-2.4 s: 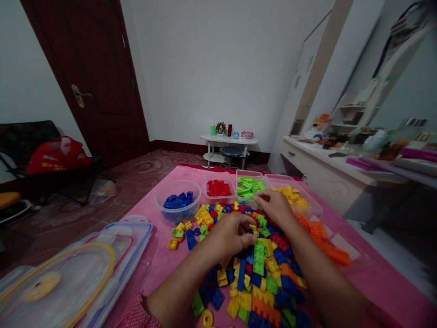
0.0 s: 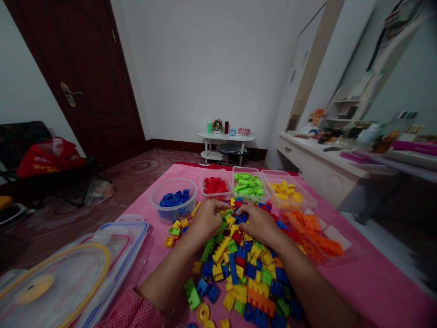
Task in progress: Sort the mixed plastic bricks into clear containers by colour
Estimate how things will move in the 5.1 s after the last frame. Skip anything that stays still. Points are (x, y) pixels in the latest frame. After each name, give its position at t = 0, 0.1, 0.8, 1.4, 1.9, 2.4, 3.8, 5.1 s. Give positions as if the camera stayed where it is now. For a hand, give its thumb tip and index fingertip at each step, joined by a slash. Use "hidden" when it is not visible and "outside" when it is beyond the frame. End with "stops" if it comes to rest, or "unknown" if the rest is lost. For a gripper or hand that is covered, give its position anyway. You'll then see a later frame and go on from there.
handful of blue bricks: hidden hidden (228, 208) (224, 206) (207, 193) hidden hidden hidden
left hand: (218, 216)/(230, 209) (222, 214)/(231, 209) (225, 198)/(231, 200) (224, 198)/(228, 199) (210, 187)/(211, 187) (210, 197)/(215, 194) (223, 211)/(228, 203) (237, 211)/(238, 209)
right hand: (243, 225)/(238, 216) (245, 222)/(239, 216) (242, 213)/(236, 207) (247, 203)/(239, 200) (247, 200)/(240, 198) (264, 202)/(256, 199) (254, 224)/(243, 211) (254, 190)/(255, 176)

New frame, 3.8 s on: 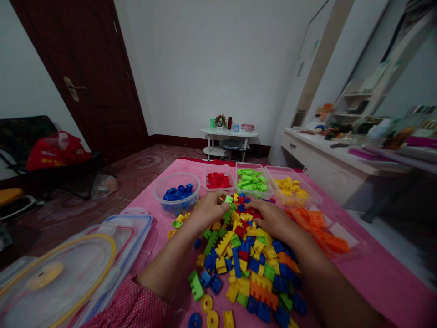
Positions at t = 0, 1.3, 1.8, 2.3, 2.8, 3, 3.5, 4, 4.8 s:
pile of mixed plastic bricks: (243, 251) (243, 251) (243, 251) (246, 255) (238, 256) (232, 256) (239, 254) stops
left hand: (227, 206)/(231, 198) (241, 206)/(241, 204) (243, 214)/(246, 210) (241, 213)/(245, 210) (236, 206)/(238, 205) (234, 200)/(236, 200) (226, 193)/(228, 196) (227, 210)/(230, 203) (236, 195)/(240, 196)
right hand: (257, 219)/(246, 207) (259, 186)/(260, 171) (296, 262)/(296, 236) (294, 239)/(294, 225) (271, 213)/(266, 205) (246, 207)/(243, 200) (254, 196)/(251, 195) (254, 206)/(248, 205) (237, 207)/(231, 190)

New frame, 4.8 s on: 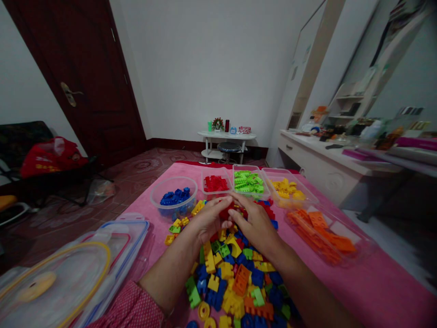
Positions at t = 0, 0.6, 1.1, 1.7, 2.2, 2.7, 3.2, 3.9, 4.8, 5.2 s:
handful of red bricks: (226, 213) (216, 178) hidden hidden hidden hidden hidden hidden hidden hidden
left hand: (232, 198)/(237, 200) (218, 171)/(217, 168) (233, 202)/(243, 197) (223, 204)/(229, 198) (233, 218)/(226, 217) (219, 228)/(225, 229) (233, 202)/(235, 203) (235, 197)/(239, 201) (234, 191)/(237, 188) (229, 203)/(232, 201)
right hand: (233, 210)/(228, 193) (261, 187)/(261, 182) (255, 198)/(250, 195) (235, 217)/(229, 209) (254, 202)/(252, 203) (250, 218)/(245, 209) (254, 195)/(252, 197) (268, 181)/(252, 185) (246, 208)/(242, 200) (232, 239)/(226, 219)

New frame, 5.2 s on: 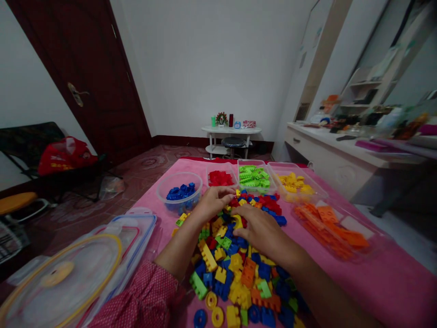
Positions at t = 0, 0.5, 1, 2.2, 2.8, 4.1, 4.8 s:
long yellow bricks: hidden hidden hidden (233, 221) (252, 201) hidden hidden
left hand: (234, 198)/(237, 196) (230, 194)/(233, 191) (232, 200)/(236, 199) (226, 201)/(234, 197) (246, 199)/(243, 190) (248, 215)/(247, 201) (248, 216)/(246, 201)
right hand: (237, 234)/(231, 214) (204, 324)/(191, 305) (237, 236)/(228, 241) (245, 227)/(237, 219) (243, 206)/(239, 195) (292, 163)/(294, 165) outside/(240, 325)

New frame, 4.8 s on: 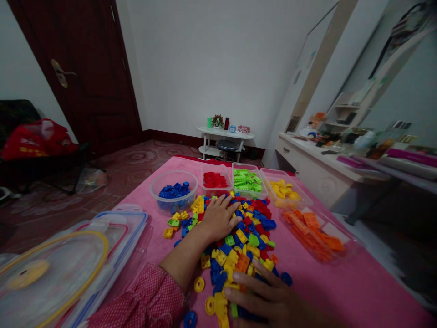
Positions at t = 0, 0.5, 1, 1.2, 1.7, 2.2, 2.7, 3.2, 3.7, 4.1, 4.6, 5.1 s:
pile of mixed plastic bricks: (234, 251) (224, 246) (224, 244) (224, 243) (235, 237) (236, 246) stops
left hand: (242, 218)/(240, 203) (228, 182)/(231, 186) (220, 174)/(223, 172) (220, 175)/(224, 174) (220, 179)/(223, 180) (215, 196)/(217, 196) (206, 215)/(213, 213) (214, 208)/(223, 206) (216, 217)/(225, 210) (229, 200)/(229, 198) (236, 194)/(233, 190) (235, 200)/(235, 203)
right hand: outside/(231, 324) (209, 236)/(202, 231) unknown

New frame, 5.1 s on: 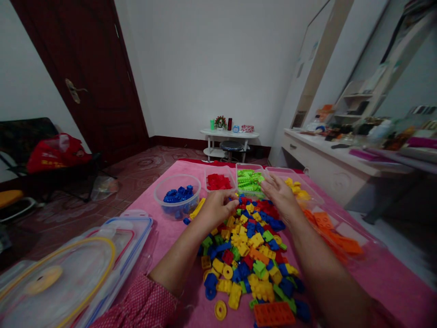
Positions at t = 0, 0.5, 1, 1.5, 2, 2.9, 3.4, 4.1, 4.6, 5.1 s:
handful of small yellow bricks: hidden hidden hidden (228, 200) (237, 203) (220, 212) (227, 202) (241, 209) hidden hidden
left hand: (238, 202)/(238, 205) (220, 208)/(223, 206) (232, 223)/(232, 215) (230, 204)/(233, 204) (236, 202)/(235, 202) (233, 188)/(235, 207) (225, 181)/(236, 193) (237, 182)/(248, 190) (233, 181)/(246, 190) (240, 188)/(247, 196)
right hand: (261, 182)/(264, 175) (257, 216)/(248, 201) (255, 216)/(245, 203) (252, 240)/(249, 228) (239, 208)/(235, 197) (245, 214)/(239, 212) (243, 202)/(240, 202) (247, 195)/(244, 192) unknown

